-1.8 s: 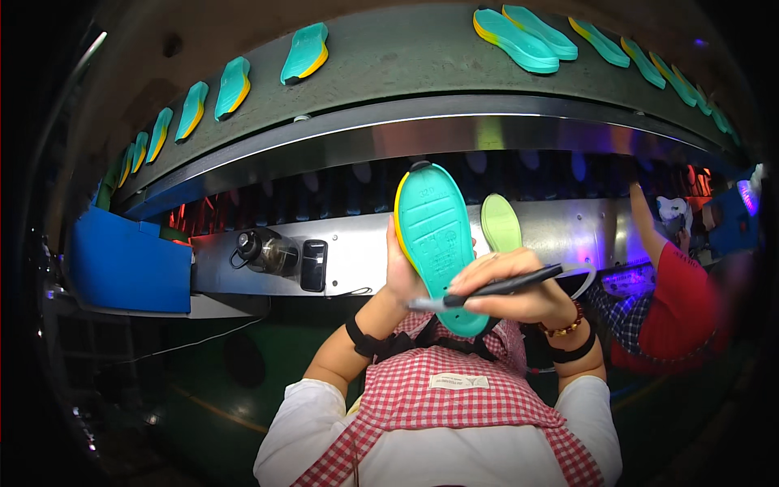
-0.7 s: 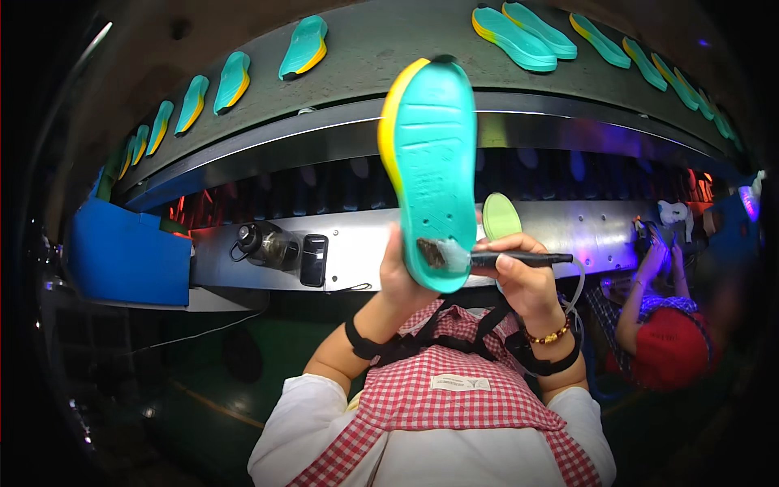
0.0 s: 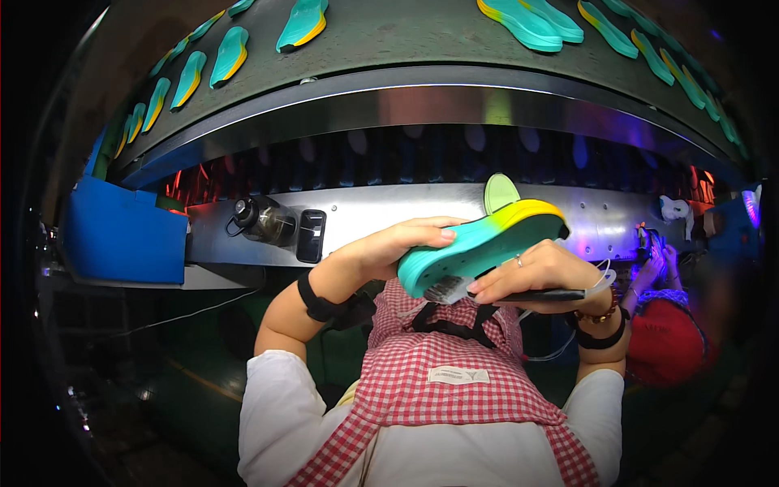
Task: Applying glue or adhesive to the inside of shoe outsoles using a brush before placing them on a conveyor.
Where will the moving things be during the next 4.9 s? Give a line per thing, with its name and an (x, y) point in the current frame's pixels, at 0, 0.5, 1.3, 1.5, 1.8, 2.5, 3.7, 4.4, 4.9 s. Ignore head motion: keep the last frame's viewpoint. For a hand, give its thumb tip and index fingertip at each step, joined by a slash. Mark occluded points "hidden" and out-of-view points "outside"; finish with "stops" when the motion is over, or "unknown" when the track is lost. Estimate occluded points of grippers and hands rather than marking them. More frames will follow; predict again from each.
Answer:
teal and yellow outsole: (482, 247) (459, 232) (404, 219) (411, 216) (395, 200) (421, 149) (479, 235) (478, 213) (462, 211)
black-handled glue brush: (511, 293) (524, 267) (488, 303) (471, 266) (489, 288) (491, 258) (523, 272) (504, 242) (516, 199)
left hand: (447, 222)/(475, 229) (396, 217)/(433, 221) (345, 197)/(415, 180) (351, 194)/(425, 169) (326, 185)/(402, 154) (368, 177)/(422, 148) (454, 219)/(472, 220) (433, 207)/(460, 208) (430, 208)/(452, 205)
right hand: (507, 304)/(493, 296) (515, 279)/(510, 264) (471, 297)/(467, 287) (461, 273)/(457, 258) (480, 288)/(471, 277) (485, 259)/(482, 243) (523, 281)/(509, 275) (498, 244)/(490, 234) (506, 198)/(505, 187)

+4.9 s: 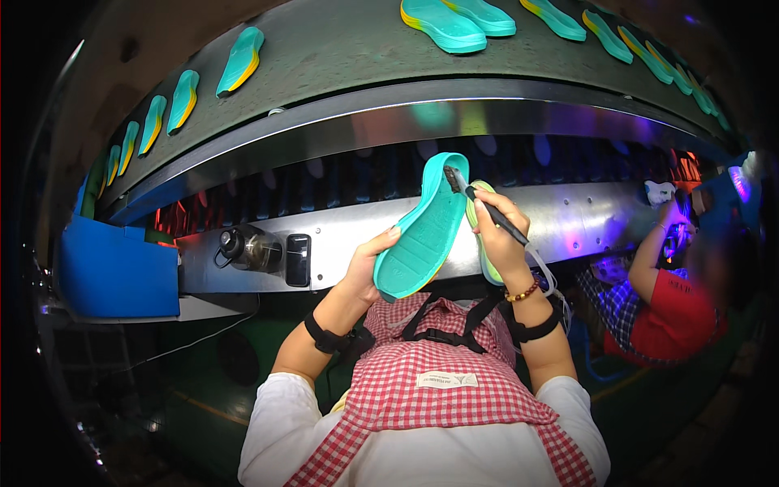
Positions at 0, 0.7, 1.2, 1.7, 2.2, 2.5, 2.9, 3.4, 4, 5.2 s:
teal and yellow outsole: (426, 228) (329, 37) stops
teal and yellow outsole: (443, 26) (443, 26) (459, 51) (404, 201) (441, 245) (406, 228) (434, 234) (386, 201) (411, 152) (457, 227)
black-handled glue brush: (487, 208) (532, 255) (559, 253) (532, 237) (475, 204) (465, 280) (470, 262) (483, 268) (485, 241) (512, 267)
left hand: (396, 228)/(420, 221) (318, 66)/(355, 52) (445, 75)/(432, 74) (361, 211)/(419, 195) (389, 220)/(450, 208) (358, 216)/(411, 201) (376, 209)/(439, 195) (311, 207)/(389, 168) (351, 204)/(413, 171) (378, 228)/(400, 218)
right hand: (476, 209)/(474, 197) (554, 259)/(545, 244) (551, 256)/(557, 242) (523, 244)/(532, 233) (462, 210)/(459, 199) (459, 285)/(453, 276) (459, 268)/(452, 255) (478, 277)/(474, 262) (490, 254)/(481, 236) (512, 281)/(506, 268)

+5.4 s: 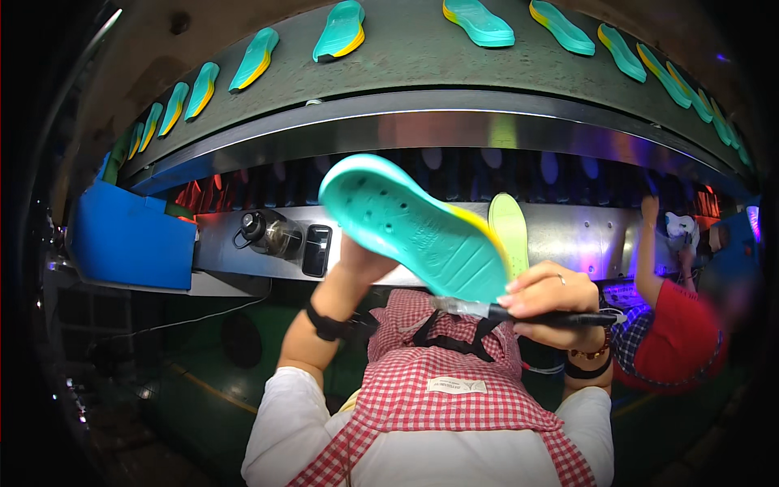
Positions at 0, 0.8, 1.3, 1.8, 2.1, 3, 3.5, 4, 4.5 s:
teal and yellow outsole: (417, 234) (417, 227) (424, 178) (439, 166) (447, 163) (508, 251) (491, 256) (472, 240) (487, 228)
black-handled glue brush: (523, 314) (502, 315) (511, 264) (494, 304) (505, 298) (516, 319) (546, 294) (533, 297) (504, 282)
left hand: (350, 200)/(413, 198) (351, 203)/(424, 174) (360, 198)/(441, 170) (382, 202)/(445, 171) (389, 204)/(444, 174) (472, 232)/(496, 239) (463, 243)/(480, 242) (439, 230)/(468, 227) (448, 224)/(473, 220)
right hand: (514, 321)/(510, 304) (482, 314)/(479, 299) (511, 281)/(505, 263) (484, 309)/(482, 291) (495, 311)/(488, 295) (525, 323)/(509, 324) (550, 305)/(534, 300) (530, 312)/(517, 296) (495, 282)/(492, 273)

